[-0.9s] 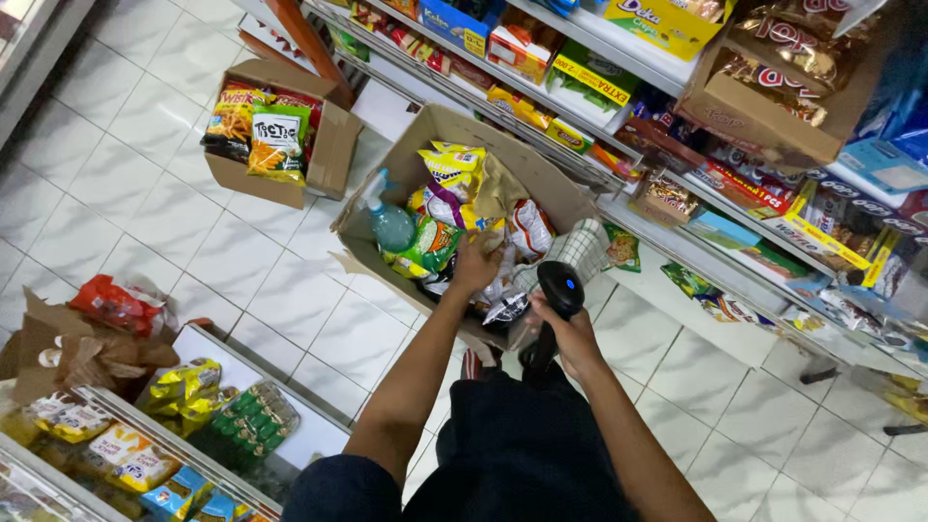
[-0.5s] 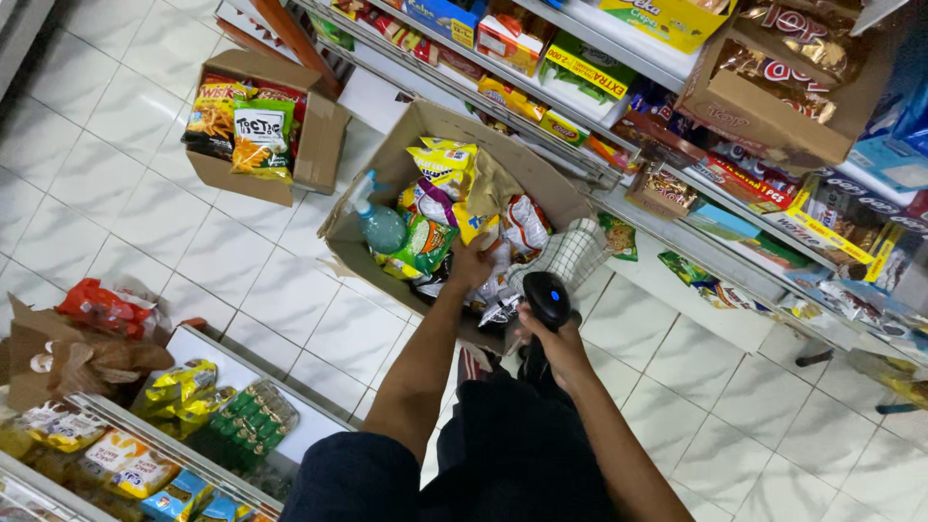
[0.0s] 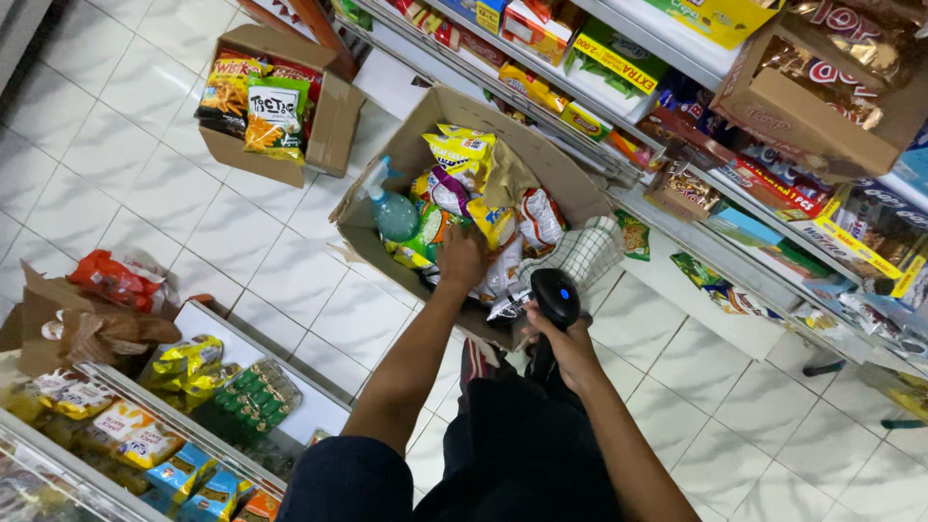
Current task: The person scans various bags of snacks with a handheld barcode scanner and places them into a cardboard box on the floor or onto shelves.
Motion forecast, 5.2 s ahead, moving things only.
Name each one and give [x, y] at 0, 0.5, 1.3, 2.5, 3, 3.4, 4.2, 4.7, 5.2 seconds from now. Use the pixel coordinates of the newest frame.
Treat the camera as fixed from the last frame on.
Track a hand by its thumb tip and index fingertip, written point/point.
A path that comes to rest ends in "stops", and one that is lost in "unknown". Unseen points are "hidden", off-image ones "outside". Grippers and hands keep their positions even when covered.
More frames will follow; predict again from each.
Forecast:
black handheld barcode scanner: [554, 302] [533, 302] [572, 285] [763, 360] [851, 417] [909, 436] [804, 494] [724, 435] [620, 265]
green and white snack bag: [428, 236] [432, 223] [530, 260] [693, 347] [783, 398] [843, 423] [768, 383] [641, 339] [527, 278]
left hand: [494, 254]/[475, 232] [456, 254]/[452, 248] [501, 270]/[507, 266] [686, 397]/[693, 326] [756, 447]/[761, 365] [805, 501]/[825, 409] [751, 444]/[749, 359] [641, 377]/[630, 331] [524, 303]/[465, 250]
right hand: [531, 314]/[529, 306] [513, 316]/[511, 308] [558, 286]/[547, 281] [695, 369]/[713, 339] [779, 423]/[787, 389] [832, 434]/[852, 420] outside [705, 478]/[697, 459] [578, 270]/[607, 265]

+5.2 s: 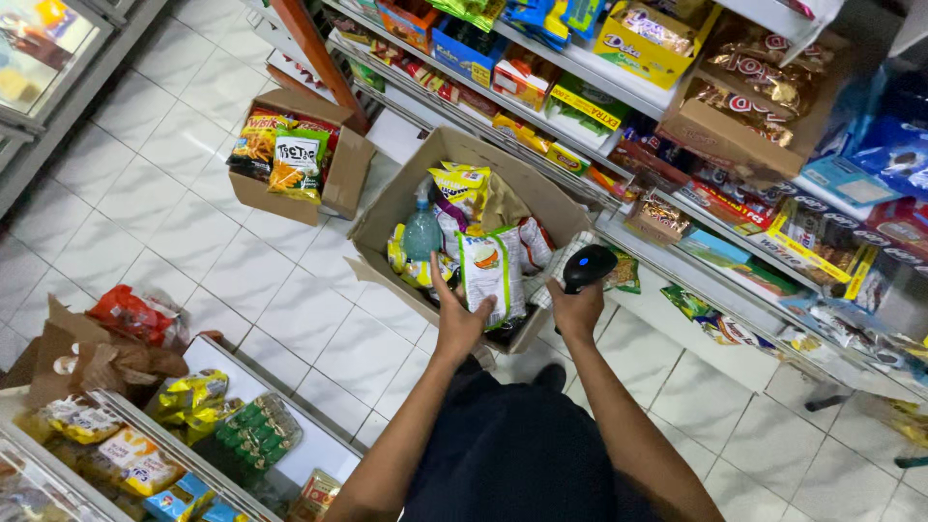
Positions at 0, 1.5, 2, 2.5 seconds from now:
black handheld barcode scanner: [586, 270] [547, 281] [595, 282] [587, 312]
green and white snack bag: [492, 276] [503, 246] [499, 281] [525, 269]
white checkered cloth: [558, 271] [511, 312] [541, 302] [556, 288]
left hand: [493, 301]/[438, 257] [498, 257]/[514, 254] [490, 294]/[506, 287] [504, 267]/[518, 275]
right hand: [548, 276]/[575, 270] [509, 306]/[528, 276] [557, 298]/[570, 280] [549, 318]/[567, 308]

